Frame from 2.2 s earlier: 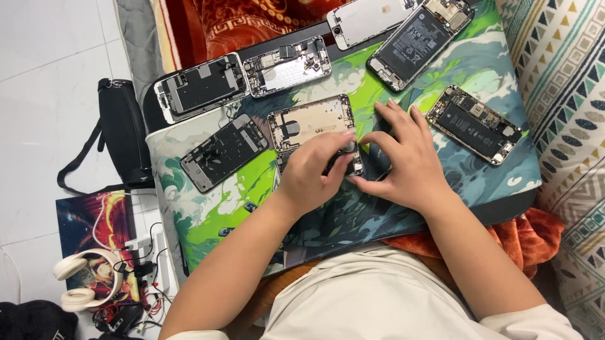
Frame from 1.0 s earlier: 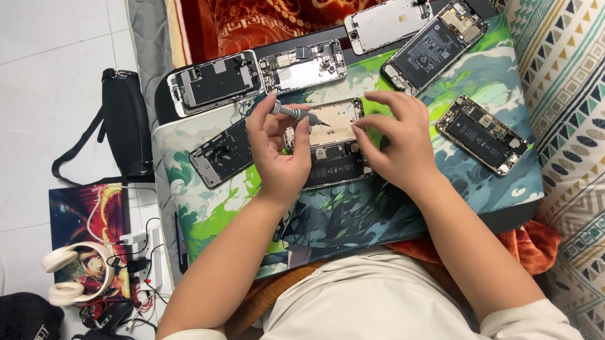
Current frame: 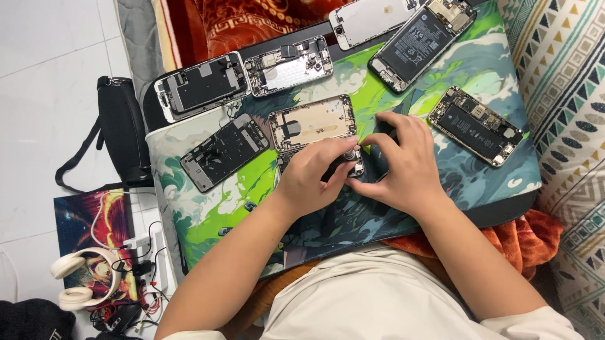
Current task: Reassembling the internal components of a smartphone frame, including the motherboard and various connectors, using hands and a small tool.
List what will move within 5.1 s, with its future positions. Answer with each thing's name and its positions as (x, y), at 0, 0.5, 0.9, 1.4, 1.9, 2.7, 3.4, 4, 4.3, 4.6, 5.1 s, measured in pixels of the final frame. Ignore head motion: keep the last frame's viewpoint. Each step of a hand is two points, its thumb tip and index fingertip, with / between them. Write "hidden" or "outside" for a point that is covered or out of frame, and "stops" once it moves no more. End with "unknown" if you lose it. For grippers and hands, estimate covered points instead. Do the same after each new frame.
small grey precision screwdriver: (350, 156) (352, 156) (353, 159) (355, 163) (357, 167) (284, 128) (289, 127) (349, 160) (351, 163) hidden hidden
left hand: (351, 160)/(357, 136) (353, 158)/(361, 136) (343, 175)/(375, 157) (344, 180)/(372, 158) (352, 165)/(365, 150) (293, 135)/(253, 114) (300, 135)/(264, 110) (354, 165)/(355, 143) (355, 167)/(359, 147) (363, 179)/(377, 165) (345, 186)/(369, 171)
right hand: (351, 177)/(365, 143) (351, 177)/(365, 144) (350, 173)/(367, 144) (350, 174)/(367, 143) (350, 174)/(365, 144) (339, 144)/(340, 144) (349, 139)/(352, 137) (350, 177)/(364, 146) (348, 176)/(359, 137) (346, 176)/(350, 141) (351, 172)/(350, 141)

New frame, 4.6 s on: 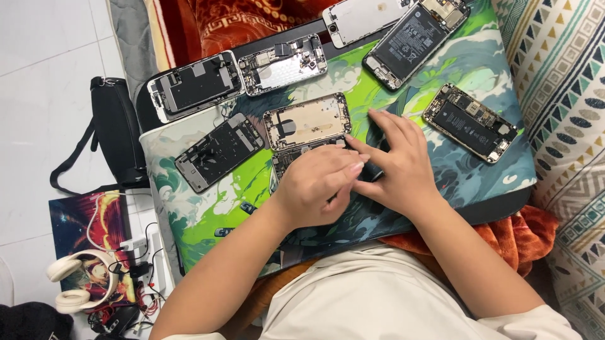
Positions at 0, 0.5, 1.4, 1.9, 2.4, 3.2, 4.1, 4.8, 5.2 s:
small grey precision screwdriver: hidden hidden hidden (328, 150) (330, 148) (339, 156) (343, 157) stops
left hand: (358, 176)/(372, 162) (341, 183)/(364, 168) (340, 181)/(368, 169) (338, 158)/(324, 133) (336, 156)/(324, 132) (345, 162)/(341, 139) (349, 163)/(348, 141) stops
right hand: (342, 173)/(345, 138) (347, 170)/(346, 138) (348, 167)/(346, 138) (343, 174)/(347, 141) (350, 158)/(351, 157) (345, 178)/(358, 139) stops

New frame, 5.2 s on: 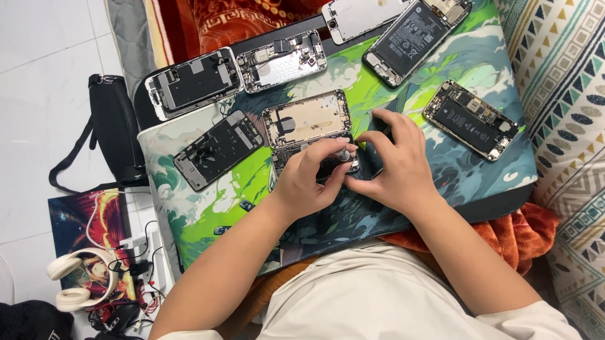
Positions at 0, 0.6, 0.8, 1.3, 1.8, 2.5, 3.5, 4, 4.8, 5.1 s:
left hand: (347, 162)/(346, 139) (365, 165)/(381, 162) (359, 173)/(375, 166) (371, 167)/(371, 152) (364, 165)/(367, 155) (365, 168)/(369, 158) (371, 171)/(369, 156) (364, 167)/(368, 157) (363, 170)/(376, 161) (366, 166)/(370, 156)
right hand: (345, 174)/(360, 140) (352, 166)/(362, 140) (350, 167)/(363, 139) (356, 165)/(363, 139) (354, 169)/(364, 139) stops

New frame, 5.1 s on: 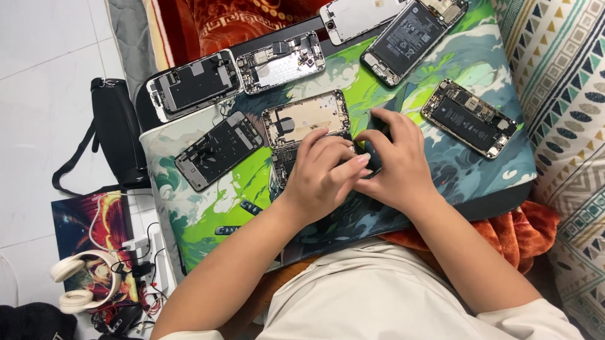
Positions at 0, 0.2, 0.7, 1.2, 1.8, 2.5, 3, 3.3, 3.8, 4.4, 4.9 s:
small grey precision screwdriver: hidden (342, 161) (301, 116) (301, 113) (277, 117) (276, 115) (284, 116) (287, 117) (304, 126) (337, 145) (339, 145)
left hand: (365, 166)/(368, 156) (353, 163)/(346, 150) (309, 124)/(288, 99) (311, 123)/(292, 97) (292, 123)/(247, 108) (291, 122)/(248, 107) (300, 124)/(266, 103) (302, 125)/(270, 103) (318, 137)/(288, 113) (344, 155)/(339, 128) (347, 154)/(343, 129)
right hand: (350, 169)/(359, 139) (345, 171)/(360, 139) (339, 172)/(357, 139) (340, 173)/(357, 139) (310, 123)/(316, 123) (308, 125)/(315, 119) (311, 122)/(317, 124) (311, 123)/(317, 126) (359, 133)/(363, 134) (347, 171)/(360, 140) (348, 171)/(361, 142)

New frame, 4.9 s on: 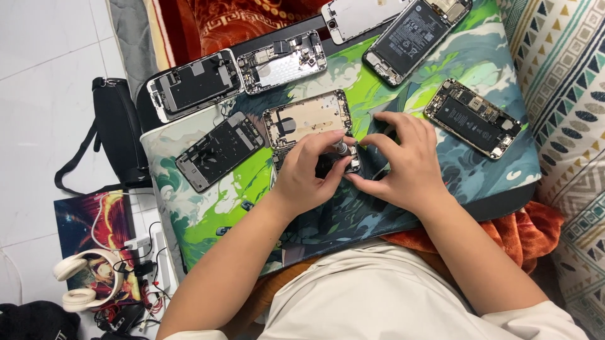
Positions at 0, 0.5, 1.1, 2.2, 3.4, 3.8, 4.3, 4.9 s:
left hand: (348, 155)/(345, 130) (361, 158)/(365, 138) (364, 163)/(373, 146) (361, 168)/(371, 157) (365, 161)/(366, 151) (362, 161)/(370, 152) (356, 165)/(366, 156) (360, 161)/(369, 152)

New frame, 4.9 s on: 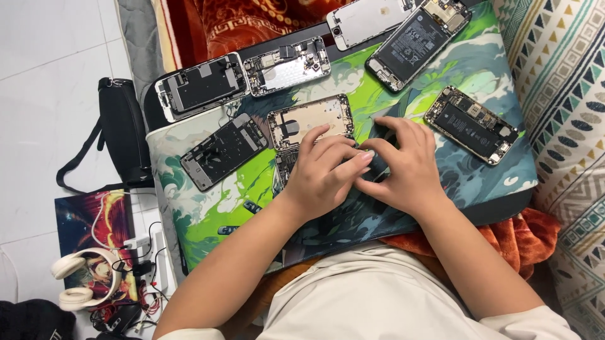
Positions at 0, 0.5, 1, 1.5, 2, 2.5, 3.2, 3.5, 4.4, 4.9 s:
small grey precision screwdriver: hidden (291, 116) (298, 115) (310, 118) (312, 119) (320, 130) (323, 133) (325, 134) (337, 138) (345, 142)
left hand: (362, 164)/(371, 155) (296, 123)/(276, 98) (306, 123)/(289, 99) (316, 124)/(301, 101) (318, 126)/(303, 104) (330, 141)/(302, 113) (332, 143)/(308, 116) (333, 143)/(309, 116) (342, 146)/(335, 120) (347, 147)/(351, 126)
right hand: (353, 173)/(365, 147) (348, 174)/(362, 147) (347, 174)/(362, 147) (347, 174)/(361, 148) (350, 171)/(363, 147) (348, 148)/(348, 146) (348, 148)/(350, 149) (349, 149)/(350, 148) (348, 176)/(362, 145) (349, 176)/(362, 146)

